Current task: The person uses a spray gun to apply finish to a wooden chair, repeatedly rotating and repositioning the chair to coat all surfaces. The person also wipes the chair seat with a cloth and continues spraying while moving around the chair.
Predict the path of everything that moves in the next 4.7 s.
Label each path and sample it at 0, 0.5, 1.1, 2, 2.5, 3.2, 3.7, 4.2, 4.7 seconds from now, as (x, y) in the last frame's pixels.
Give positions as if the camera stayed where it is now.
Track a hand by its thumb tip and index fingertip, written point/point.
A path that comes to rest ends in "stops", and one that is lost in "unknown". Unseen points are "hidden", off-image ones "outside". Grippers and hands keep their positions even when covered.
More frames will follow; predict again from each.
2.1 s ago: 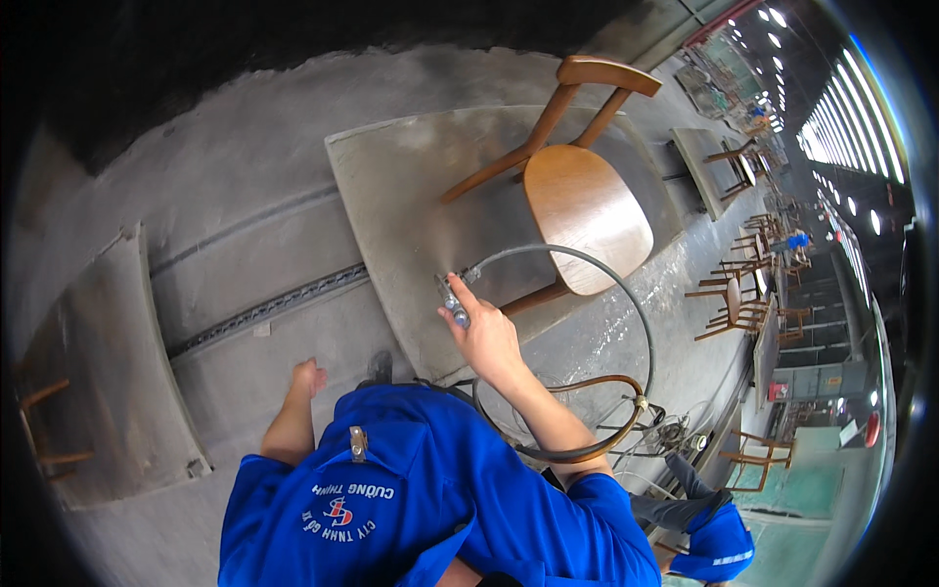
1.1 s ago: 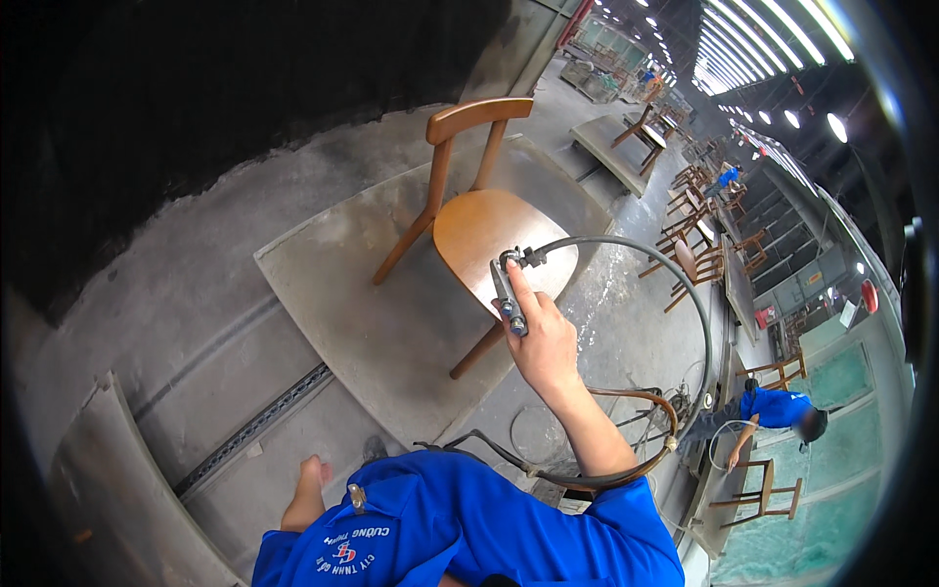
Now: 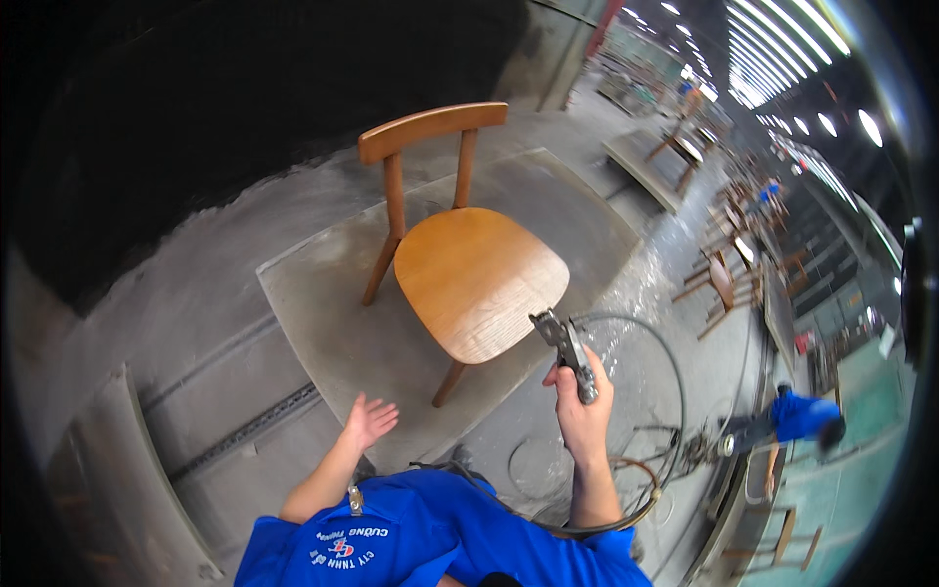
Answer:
metal spray gun: (568, 352) (641, 331) (667, 308) (657, 226) (626, 236) (593, 255) (630, 246) (634, 232) (627, 221)
grey spray hose: (654, 492) (701, 403) (723, 409) (702, 278) (685, 282) (664, 304) (688, 296) (694, 266) (692, 262)
wooden chair: (472, 273) (468, 266) (431, 267) (421, 268) stops
left hand: (360, 393)/(381, 400) (430, 343)/(458, 359) (342, 346)/(373, 350) (427, 358)/(436, 351) (430, 385)/(433, 379) (425, 462)/(430, 467) (424, 454)/(429, 459) (416, 426)/(423, 430) (412, 450)/(422, 453)
right hand: (558, 368)/(567, 343) (668, 348)/(621, 336) (676, 329)/(658, 303) (674, 220)/(649, 235) (636, 227)/(619, 243) (593, 250)/(586, 265) (643, 237)/(625, 252) (656, 230)/(625, 246) (647, 225)/(619, 237)

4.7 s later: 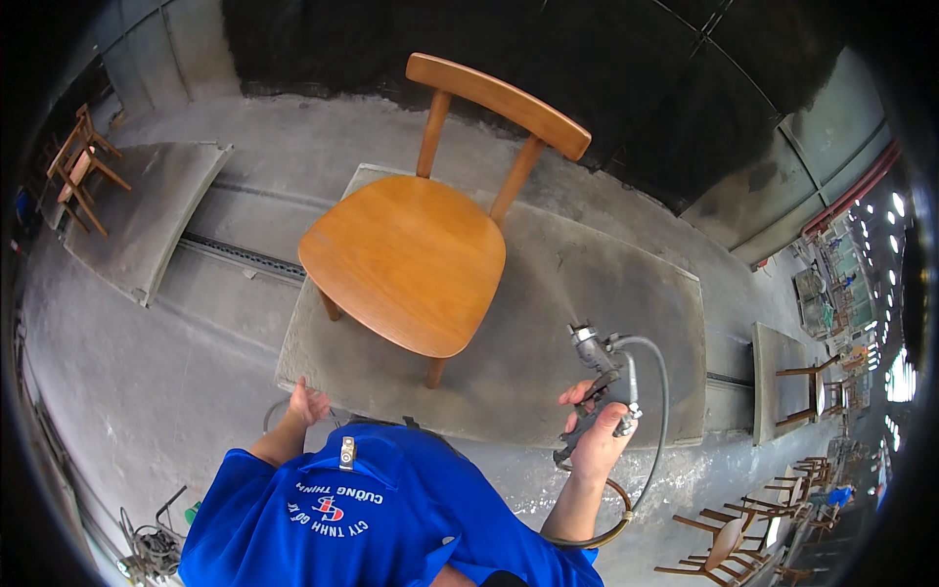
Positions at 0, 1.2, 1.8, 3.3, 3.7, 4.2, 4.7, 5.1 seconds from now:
metal spray gun: (605, 376) (597, 390) (439, 444) outside (674, 5) (728, 26) outside (124, 39)
grey spray hose: (627, 515) (597, 562) outside (175, 413) (501, 495) (491, 563) outside hidden
wooden chair: (411, 254) (453, 290) (509, 294) stops
left hand: (300, 374)/(313, 389) (437, 363)/(448, 384) (348, 289)/(351, 293) (365, 377)/(364, 381) (408, 377)/(417, 384) (378, 434)/(388, 433) (330, 470)/(341, 459) (213, 389)/(224, 381)
right hand: (618, 405)/(584, 387) (625, 424)/(613, 350) (416, 541)/(484, 400) unknown

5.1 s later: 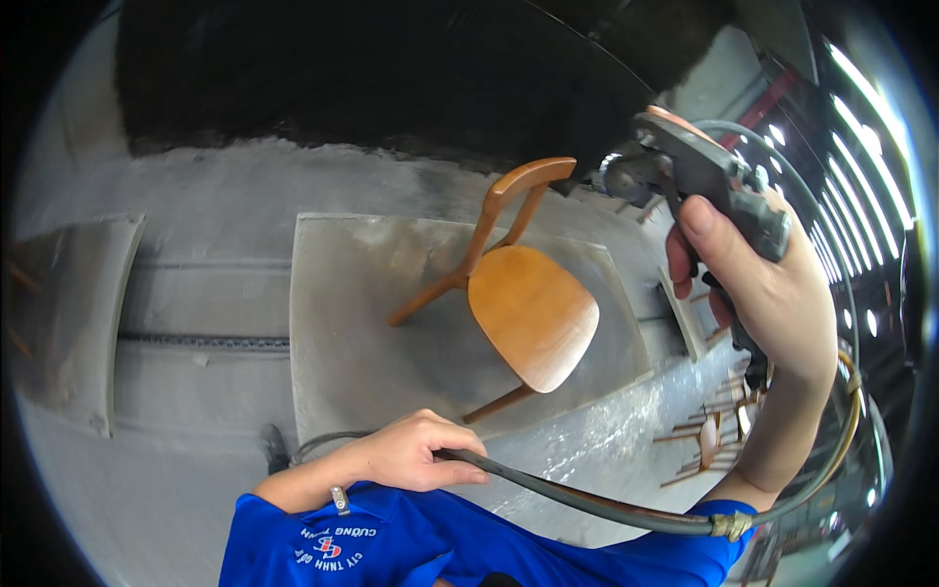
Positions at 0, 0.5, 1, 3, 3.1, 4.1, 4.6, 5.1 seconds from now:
metal spray gun: (701, 179) (446, 32) (494, 27) (343, 261) (345, 260) (328, 204) (370, 440) (430, 480)
grey spray hose: (725, 525) hidden (223, 542) (246, 376) (243, 376) (193, 365) (275, 559) outside
left hand: (478, 481)/(482, 466) (246, 438)/(259, 430) (222, 393)/(234, 389) (165, 289)/(171, 286) (164, 289)/(171, 285) (171, 282)/(180, 280) (220, 396)/(231, 401) (302, 479)/(309, 477)
right hand: (681, 194)/(655, 133) (392, 60)/(460, 31) (454, 41)/(499, 32) (333, 269)/(357, 252) (335, 268)/(359, 250) (309, 212)/(347, 182) (385, 429)/(372, 429) (430, 475)/(421, 472)

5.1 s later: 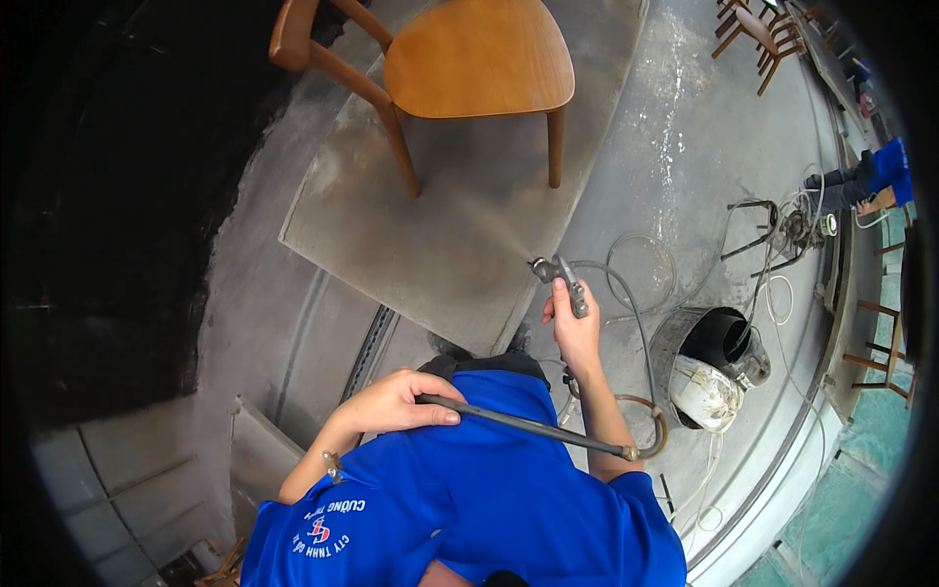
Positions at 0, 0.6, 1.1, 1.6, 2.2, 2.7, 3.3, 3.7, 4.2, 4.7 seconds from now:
metal spray gun: (565, 283) (623, 282) (618, 325) (686, 341) (701, 310) (730, 354) (780, 317) (791, 238) (745, 92) (687, 36)
grey spray hose: (624, 452) (656, 444) (663, 473) (651, 524) (665, 493) (659, 532) (747, 471) (835, 356) (830, 134) (766, 45)
left hand: (458, 419)/(465, 406) (475, 413)/(486, 391) (484, 422)/(496, 398) (513, 433)/(527, 410) (523, 437)/(534, 412) (528, 465)/(543, 442) (631, 414)/(640, 394) (746, 307)/(740, 299) (747, 148)/(744, 153) (731, 82)/(725, 85)
right hand: (559, 280)/(552, 282) (632, 310)/(613, 263) (610, 349)/(617, 302) (679, 341)/(675, 329) (706, 298)/(687, 311) (741, 347)/(715, 357) (796, 303)/(769, 317) (800, 220)/(783, 236) (745, 76)/(741, 98) (681, 24)/(688, 44)

